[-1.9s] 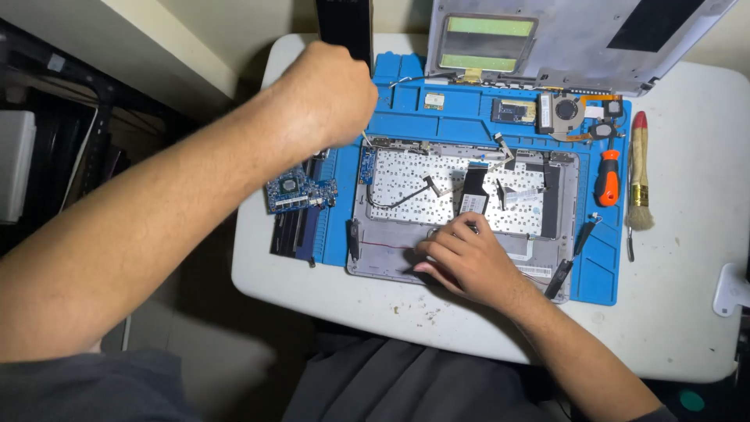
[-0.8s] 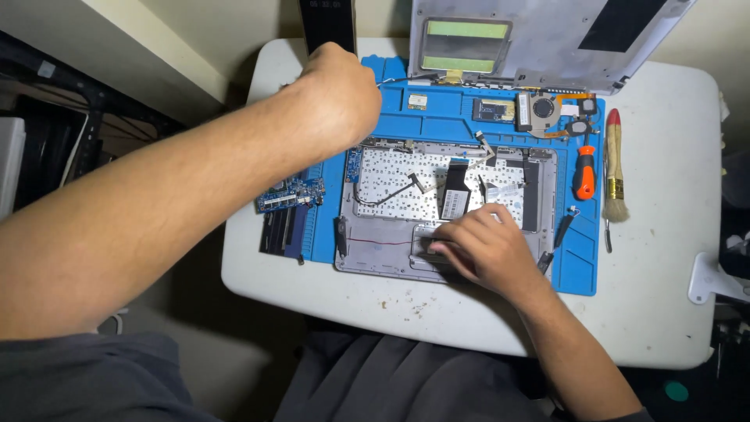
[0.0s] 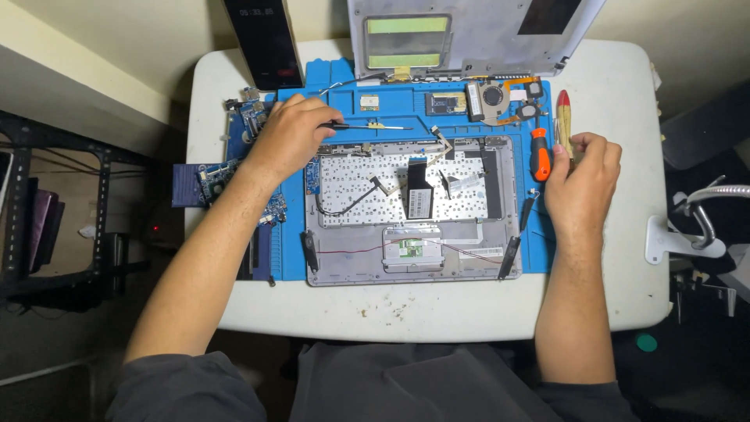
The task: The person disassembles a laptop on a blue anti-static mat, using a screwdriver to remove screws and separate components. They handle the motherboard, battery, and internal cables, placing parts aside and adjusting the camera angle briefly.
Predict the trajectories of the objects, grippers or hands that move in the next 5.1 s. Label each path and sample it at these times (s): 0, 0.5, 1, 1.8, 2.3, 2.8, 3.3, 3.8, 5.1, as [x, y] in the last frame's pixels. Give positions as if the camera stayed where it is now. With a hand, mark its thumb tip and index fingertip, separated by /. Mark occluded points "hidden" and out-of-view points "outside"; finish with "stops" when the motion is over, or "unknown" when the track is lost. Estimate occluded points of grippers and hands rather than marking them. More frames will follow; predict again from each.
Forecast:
orange-handled screwdriver: [540, 155] [556, 155] [388, 230] [278, 165] [279, 162] hidden hidden hidden hidden
left hand: [334, 133]/[341, 123] [345, 142]/[340, 134] [402, 241]/[407, 219] [283, 166]/[277, 159] [283, 163]/[277, 157] [291, 144]/[280, 151] [306, 142]/[283, 154] [280, 131]/[280, 144] [315, 143]/[287, 140]
right hand: [562, 149]/[575, 142] [568, 165]/[569, 169] [388, 252]/[387, 233] [371, 260]/[372, 229] [371, 258]/[373, 228] [373, 261]/[375, 228] [373, 262]/[375, 236] stops

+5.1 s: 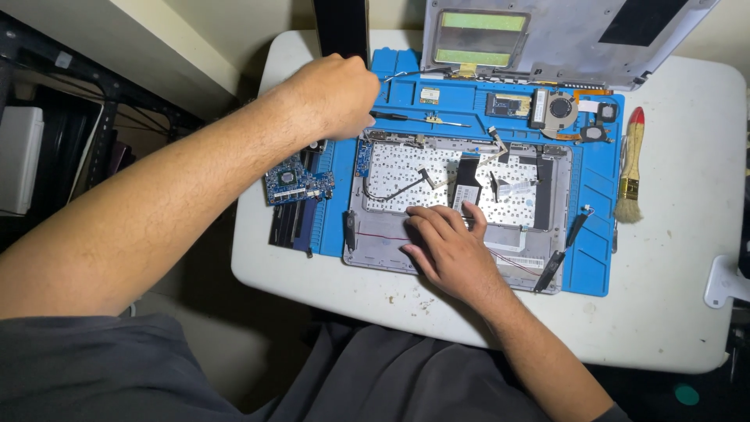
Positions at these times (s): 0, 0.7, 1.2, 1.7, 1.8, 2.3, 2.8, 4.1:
black precision screwdriver with blue cap: [401, 117] [401, 117] [397, 114] [405, 117] [407, 116] [329, 106] [319, 114] [320, 102]
orange-handled screwdriver: hidden [516, 185] [610, 157] [605, 169] [607, 169] [606, 169] [614, 175] [610, 174]
left hand: [372, 124]/[345, 117] [418, 166]/[422, 147] [354, 121]/[351, 101] [369, 117]/[370, 108] [371, 116]/[375, 107] [288, 95]/[291, 87] [281, 104]/[281, 101] [298, 86]/[306, 85]
right hand: [405, 249]/[410, 221] [539, 208]/[537, 202] [614, 180]/[618, 191] [610, 196]/[611, 209] [612, 199]/[612, 210] [600, 194]/[615, 197] [623, 198]/[619, 202] [604, 195]/[624, 206]

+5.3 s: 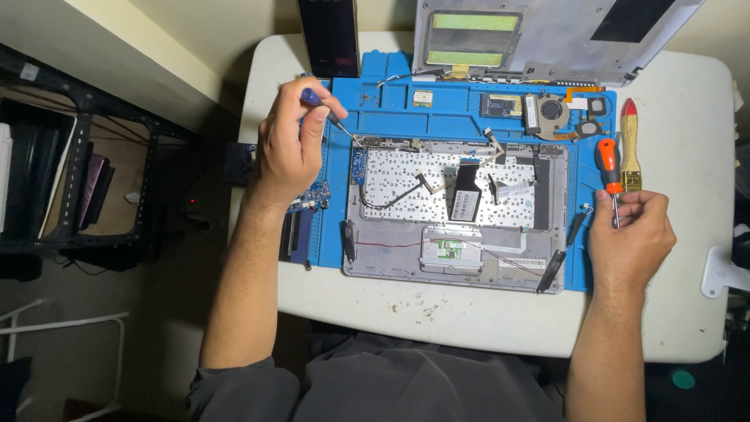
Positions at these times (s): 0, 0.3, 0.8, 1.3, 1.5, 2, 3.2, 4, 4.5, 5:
black precision screwdriver with blue cap: [332, 117] [339, 118] [350, 114] [351, 112] [354, 110] [357, 112] [382, 185] [381, 193] [284, 183] [276, 191]
left hand: [317, 105]/[327, 97] [339, 98]/[338, 81] [349, 101]/[350, 81] [371, 105]/[344, 67] [347, 110]/[357, 68] [354, 108]/[362, 72] [339, 158]/[310, 148] [343, 174]/[308, 165] [236, 192]/[239, 202] [227, 200]/[228, 209]
right hand: [603, 192]/[626, 201] [614, 189]/[639, 200] [638, 193]/[645, 198] [632, 190]/[641, 195] [629, 191]/[640, 195] [628, 191]/[636, 194] [459, 227]/[478, 199] [439, 220]/[451, 202] [374, 171]/[358, 148] [372, 167]/[356, 168]

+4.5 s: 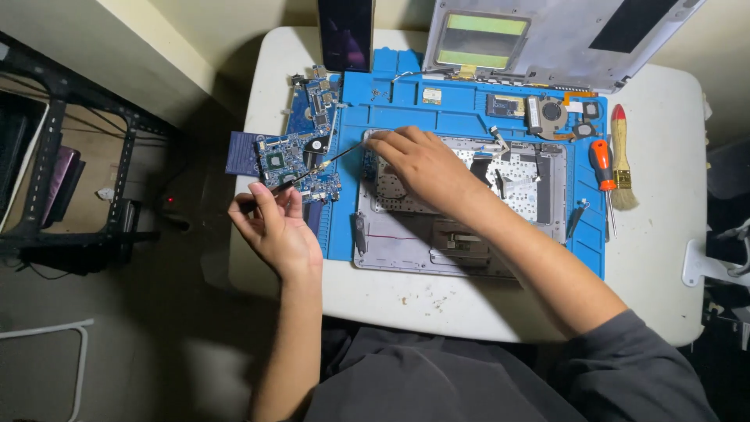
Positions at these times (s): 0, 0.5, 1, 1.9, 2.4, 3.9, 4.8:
black precision screwdriver with blue cap: [299, 178] [288, 187] [272, 193] [306, 181] [307, 183] [307, 194] [403, 199]
small blue circuit board: [368, 165] hidden hidden [592, 109] [551, 111] [464, 106] [465, 106]
black display cable with connectors: [398, 199] [398, 199] [398, 199] [398, 199] [398, 199] [398, 199] [418, 182]
left hand: [251, 185]/[252, 197] [239, 194]/[238, 204] [225, 199]/[222, 209] [255, 184]/[258, 189] [266, 184]/[266, 189] [262, 200]/[267, 202] [393, 212]/[385, 191]
right hand: [389, 169]/[374, 146] [384, 166]/[368, 166] [385, 144]/[387, 133] [602, 106]/[600, 97] [566, 115]/[573, 108] [477, 107]/[497, 89] [424, 153]/[428, 138]

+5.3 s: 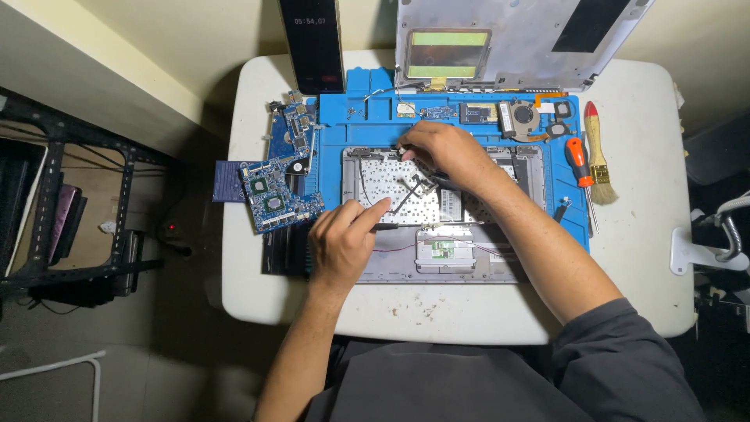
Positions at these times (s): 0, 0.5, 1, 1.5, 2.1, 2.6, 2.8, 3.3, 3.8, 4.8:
black precision screwdriver with blue cap: [393, 211] [416, 201] [472, 82] [453, 47] [389, 83] [360, 127] [348, 143] [330, 165] [323, 173] [348, 230]
black display cable with connectors: [398, 199] [417, 177] [489, 95] [505, 21] [429, 78] [399, 100] [394, 116] [399, 122] stops
pair of black speakers joined by red wire: [560, 211] [560, 211] [560, 211] [560, 211] [560, 211] [560, 211] [560, 211] [560, 211] [560, 211] [569, 258]
left hand: [371, 211]/[386, 207] [406, 178]/[416, 170] [470, 62]/[480, 50] [460, 55]/[463, 64] [379, 101]/[395, 90] [358, 144]/[364, 143] [351, 158]/[348, 162] [338, 178]/[335, 183] [313, 187]/[328, 192] [366, 242]/[358, 248]
right hand: [401, 155]/[401, 146] [437, 148]/[433, 131] [491, 133]/[477, 148] [514, 60]/[488, 58] [471, 106]/[451, 93] [427, 111]/[436, 62] [420, 121]/[420, 98] [441, 126]/[439, 116] [475, 213]/[475, 188] [555, 250]/[564, 239]

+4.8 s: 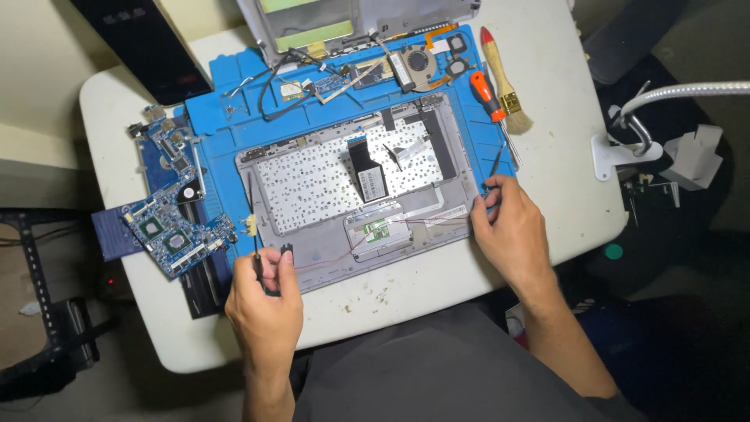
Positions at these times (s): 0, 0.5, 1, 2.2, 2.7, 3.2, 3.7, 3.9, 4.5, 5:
black precision screwdriver with blue cap: [257, 252] [256, 221] [388, 164] [346, 201] [275, 198] [202, 214] [248, 221] [241, 226] [229, 201] [195, 144]
pair of black speakers joined by red wire: [490, 209] [501, 219] [436, 198] [511, 15] [501, 21] [511, 52] stops
left hand: [282, 258]/[276, 267] [320, 240]/[294, 251] [429, 191]/[404, 201] [377, 225]/[358, 235] [290, 217]/[299, 230] [205, 235]/[228, 238] [250, 243]/[256, 234] [246, 248]/[259, 239] [208, 218]/[197, 191] [178, 135]/[190, 137]
right hand: [480, 199]/[487, 185] [500, 198]/[512, 188] [449, 201]/[442, 185] [499, 28]/[503, 29] [506, 38]/[522, 11] [388, 197]/[379, 165] [435, 173]/[457, 138] [454, 171]/[466, 154] [429, 154]/[434, 125] [446, 124]/[452, 117]

